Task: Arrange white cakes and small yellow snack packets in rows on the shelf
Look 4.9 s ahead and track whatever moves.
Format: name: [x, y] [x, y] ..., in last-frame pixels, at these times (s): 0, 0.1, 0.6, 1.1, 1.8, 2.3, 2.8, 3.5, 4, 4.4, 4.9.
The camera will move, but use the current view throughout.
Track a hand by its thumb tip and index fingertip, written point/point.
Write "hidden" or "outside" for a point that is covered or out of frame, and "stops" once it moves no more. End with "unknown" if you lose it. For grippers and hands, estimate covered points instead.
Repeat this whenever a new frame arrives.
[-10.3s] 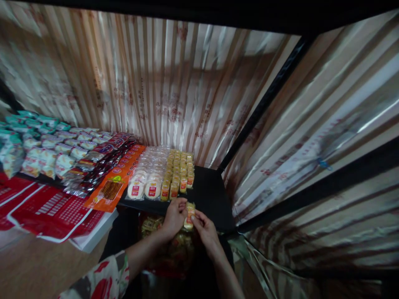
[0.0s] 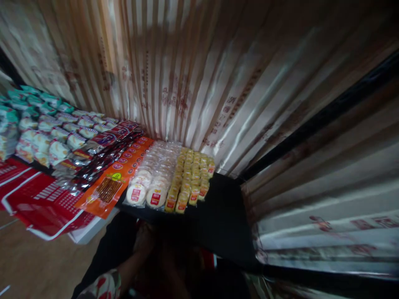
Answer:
small yellow snack packet: hidden hidden hidden hidden [191, 249] [221, 238] [236, 221] [222, 184] [214, 172] stops

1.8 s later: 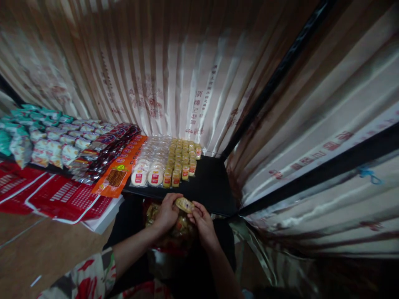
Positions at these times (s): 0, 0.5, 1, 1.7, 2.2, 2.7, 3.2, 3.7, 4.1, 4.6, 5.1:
small yellow snack packet: [185, 205] [206, 194] [216, 182] [206, 161] [200, 154] stops
left hand: [174, 208]/[182, 197] [202, 188]/[202, 185] [210, 174]/[208, 177] [207, 171]/[207, 167] [204, 161]/[201, 159] [203, 162]/[202, 159] unknown
right hand: [191, 208]/[192, 203] [213, 195]/[207, 199] [228, 182]/[220, 188] [207, 162]/[207, 161] [201, 156]/[201, 153] [201, 156]/[200, 153] [202, 158]/[202, 155] [206, 168]/[206, 165] [185, 212]/[182, 206] [162, 233]/[159, 227] [166, 226]/[162, 223]

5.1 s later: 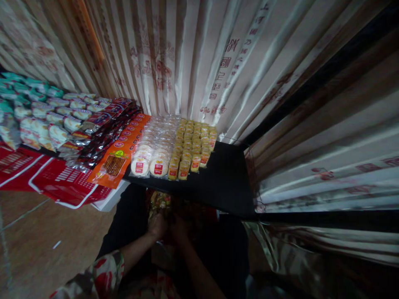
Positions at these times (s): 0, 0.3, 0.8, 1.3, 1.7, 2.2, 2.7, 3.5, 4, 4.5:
small yellow snack packet: hidden hidden [192, 221] [219, 210] [227, 187] [230, 167] [217, 147] [213, 148] stops
left hand: [164, 219]/[168, 213] [163, 218]/[170, 209] [180, 224]/[191, 211] [207, 209]/[216, 200] [218, 190]/[219, 184] [221, 180]/[218, 170] [225, 161]/[217, 155] [222, 159]/[217, 152] [223, 154]/[222, 148] [225, 172]/[223, 164]
right hand: [171, 218]/[167, 213] [173, 214]/[172, 210] [197, 219]/[195, 213] [228, 208]/[220, 205] [248, 191]/[234, 191] [231, 169]/[230, 166] [218, 152]/[218, 147] [215, 153]/[212, 148] [216, 155]/[215, 152] [222, 161]/[222, 156]

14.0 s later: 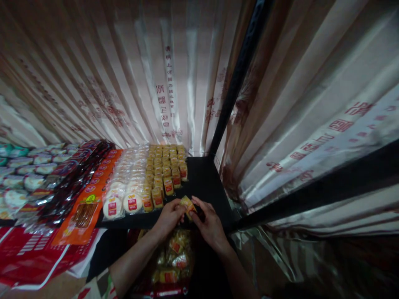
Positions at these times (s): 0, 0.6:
small yellow snack packet: [188, 207] [190, 178]
left hand: [188, 206]/[187, 210] [188, 192]/[188, 184]
right hand: [192, 213]/[192, 199] [190, 180]/[191, 176]

